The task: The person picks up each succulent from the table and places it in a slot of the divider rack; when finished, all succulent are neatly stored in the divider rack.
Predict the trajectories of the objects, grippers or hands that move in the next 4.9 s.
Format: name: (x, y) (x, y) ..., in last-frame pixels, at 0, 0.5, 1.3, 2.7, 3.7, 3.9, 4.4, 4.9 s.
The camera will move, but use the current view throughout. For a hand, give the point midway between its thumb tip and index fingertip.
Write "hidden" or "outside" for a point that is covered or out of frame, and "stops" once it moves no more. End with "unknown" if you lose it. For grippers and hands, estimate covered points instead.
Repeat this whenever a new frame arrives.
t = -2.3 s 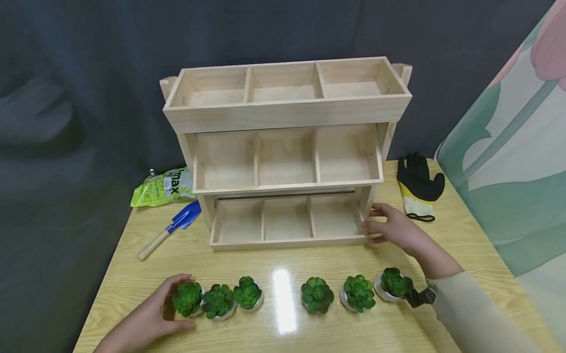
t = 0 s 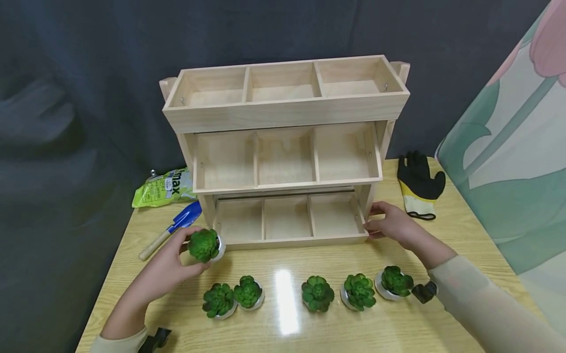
green succulent in white pot: (206, 245) (222, 231) (238, 222) stops
left hand: (215, 246) (229, 233) (245, 222) (237, 228) (212, 291) (218, 298) (228, 303) (228, 301)

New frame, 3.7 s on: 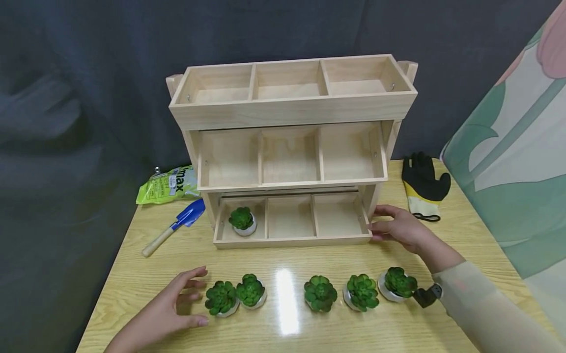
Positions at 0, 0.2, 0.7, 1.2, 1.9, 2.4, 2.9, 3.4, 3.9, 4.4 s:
green succulent in white pot: (222, 298) (222, 298) (222, 298) (222, 297) (214, 291) (211, 261) (252, 231) (279, 216) (288, 213) (291, 215)
left hand: (214, 288) (220, 296) (230, 301) (230, 299) (220, 293) (219, 263) (257, 233) (282, 216) (293, 214) (296, 217)

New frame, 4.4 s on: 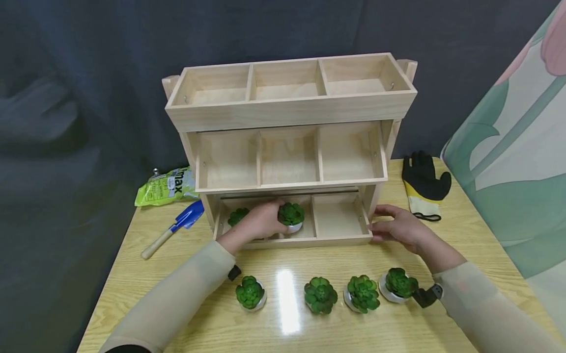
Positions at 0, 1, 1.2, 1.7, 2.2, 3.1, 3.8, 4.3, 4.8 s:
left hand: (296, 218) (301, 214) (301, 214) (286, 224) (260, 249) (253, 291) (258, 293) stops

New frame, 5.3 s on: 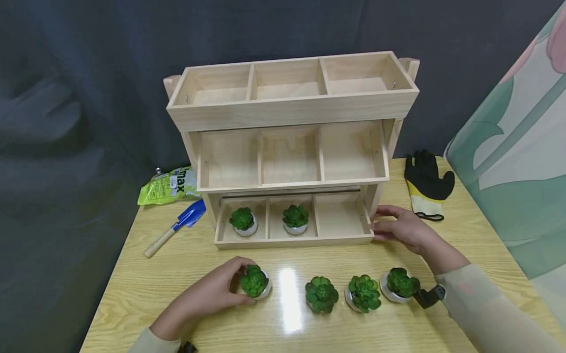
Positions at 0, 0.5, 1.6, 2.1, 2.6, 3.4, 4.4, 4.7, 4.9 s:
green succulent in white pot: (256, 281) (280, 252) (328, 215) (342, 212) stops
left hand: (264, 284) (287, 254) (333, 218) (347, 215) (353, 213) (355, 210) (288, 218) (256, 220) (237, 222)

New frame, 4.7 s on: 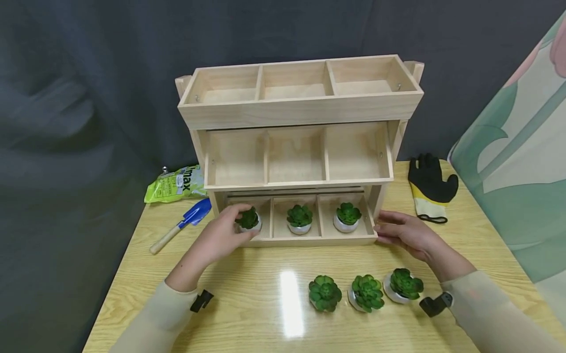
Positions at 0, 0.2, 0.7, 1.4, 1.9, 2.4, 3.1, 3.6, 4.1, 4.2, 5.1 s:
left hand: (261, 218) (242, 220) (220, 218) (227, 216) stops
right hand: (382, 219) (382, 218) (382, 219) (382, 219) (395, 220) (416, 231) (425, 269) (417, 280) (409, 285) (409, 285) (410, 279)

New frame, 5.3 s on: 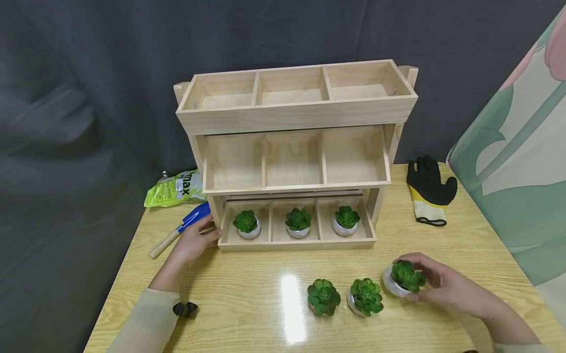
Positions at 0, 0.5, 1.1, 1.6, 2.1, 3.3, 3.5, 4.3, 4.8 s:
green succulent in white pot: (404, 277) (390, 256) (337, 226) (284, 199) (249, 166) (223, 169) (220, 170) (221, 174) (221, 174)
right hand: (410, 277) (395, 256) (344, 228) (291, 202) (257, 170) (230, 170) (233, 168) (251, 169) (277, 190)

